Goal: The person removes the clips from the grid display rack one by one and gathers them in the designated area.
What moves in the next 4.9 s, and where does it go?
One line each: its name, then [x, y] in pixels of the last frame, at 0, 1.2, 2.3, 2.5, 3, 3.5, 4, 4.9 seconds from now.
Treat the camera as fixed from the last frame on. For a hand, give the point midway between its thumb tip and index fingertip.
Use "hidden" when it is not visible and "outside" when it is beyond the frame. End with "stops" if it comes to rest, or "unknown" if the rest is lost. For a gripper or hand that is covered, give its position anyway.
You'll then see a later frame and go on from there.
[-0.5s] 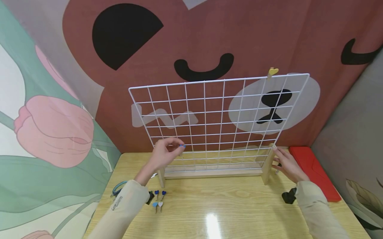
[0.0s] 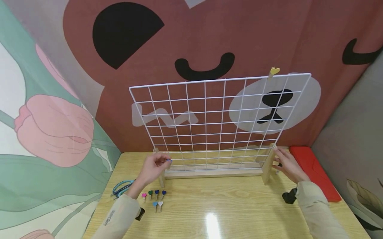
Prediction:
blue heart clip: [169, 161] [149, 194] [149, 206] stops
left hand: [173, 162] [151, 194] [150, 206] [150, 206] [147, 203] [151, 173] [169, 134] [234, 95]

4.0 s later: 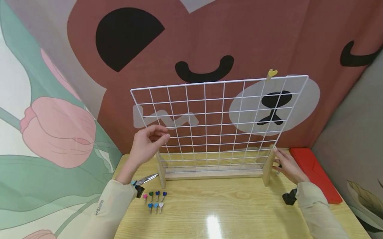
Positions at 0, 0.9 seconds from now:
left hand: [170, 135] [232, 97]

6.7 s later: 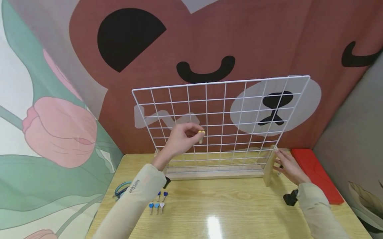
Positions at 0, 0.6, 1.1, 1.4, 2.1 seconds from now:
yellow heart clip: [201, 134] [184, 154] [165, 170] [156, 185] [145, 208]
left hand: [206, 134] [187, 154] [168, 171] [158, 186] [145, 207]

